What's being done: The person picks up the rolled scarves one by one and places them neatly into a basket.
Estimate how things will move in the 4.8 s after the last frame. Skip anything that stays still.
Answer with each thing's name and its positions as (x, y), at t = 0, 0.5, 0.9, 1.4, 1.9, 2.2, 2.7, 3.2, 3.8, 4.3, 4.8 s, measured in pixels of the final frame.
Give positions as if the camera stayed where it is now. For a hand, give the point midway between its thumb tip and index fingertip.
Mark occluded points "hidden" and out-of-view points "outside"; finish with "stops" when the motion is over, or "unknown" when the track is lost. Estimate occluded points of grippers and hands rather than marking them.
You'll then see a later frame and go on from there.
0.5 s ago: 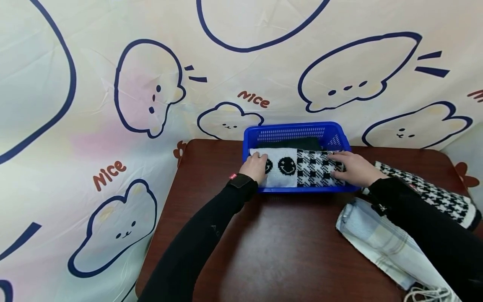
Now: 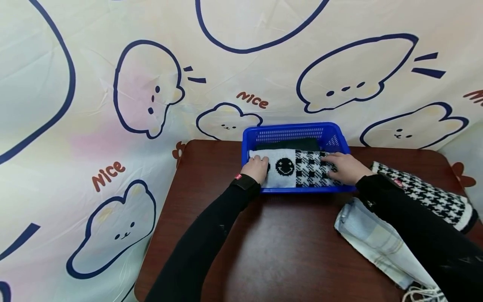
left hand: (274, 164) (273, 163) (276, 164) (277, 164) (282, 165) (288, 165) (304, 167) (321, 169) (338, 171) (345, 173) (360, 174)
right hand: (333, 166) (334, 165) (338, 161) (338, 160) (345, 163) (352, 165) (368, 168) (382, 171) (395, 173) (401, 171) (416, 172)

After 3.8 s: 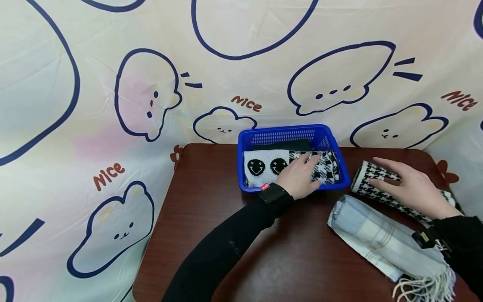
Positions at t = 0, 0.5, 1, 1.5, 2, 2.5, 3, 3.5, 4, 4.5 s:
left hand: (328, 168) (334, 170) (348, 171) (355, 169) (367, 168) (375, 170) (380, 172) (385, 173) stops
right hand: (380, 169) (385, 167) (399, 167) (415, 169) (428, 173) (440, 175) (449, 179) (455, 185) (462, 190) (465, 193)

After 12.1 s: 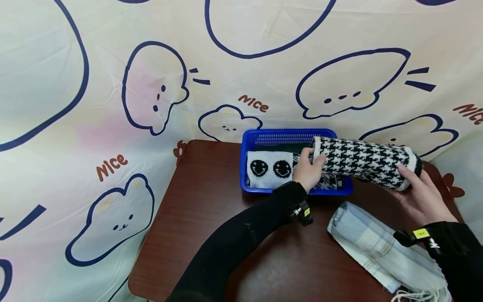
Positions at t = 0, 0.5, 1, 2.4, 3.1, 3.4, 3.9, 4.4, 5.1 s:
black-and-white houndstooth rolled scarf: (365, 162) (349, 158) (334, 155) (306, 154) (299, 152) (297, 151) (296, 149) (296, 146) (298, 150)
left hand: (328, 151) (312, 151) (299, 149) (276, 150) (270, 149) (268, 148) (268, 147) (267, 145) (266, 151)

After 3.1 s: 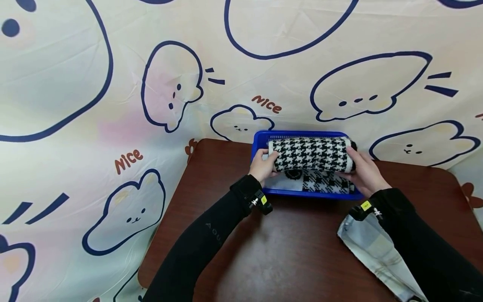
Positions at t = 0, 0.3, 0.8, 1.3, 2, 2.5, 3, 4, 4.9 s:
black-and-white houndstooth rolled scarf: (312, 154) (309, 153) (308, 151) (309, 148) (311, 151) (305, 152) (305, 148) (303, 145) (302, 145)
left hand: (282, 150) (280, 149) (280, 148) (279, 146) (279, 151) (278, 151) (278, 145) (279, 140) (278, 140)
right hand: (352, 146) (348, 146) (346, 144) (349, 140) (357, 141) (345, 144) (344, 142) (345, 137) (341, 139)

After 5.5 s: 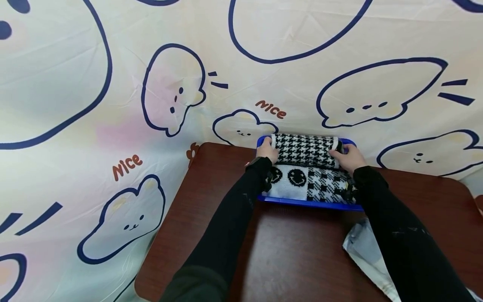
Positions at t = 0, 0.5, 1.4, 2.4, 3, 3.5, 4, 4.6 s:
left hand: (283, 144) (281, 146) (285, 138) (314, 149) (331, 161) (341, 178) (350, 194) (368, 217)
right hand: (346, 146) (345, 147) (353, 137) (365, 145) (385, 161) (400, 179) (409, 194) (417, 212)

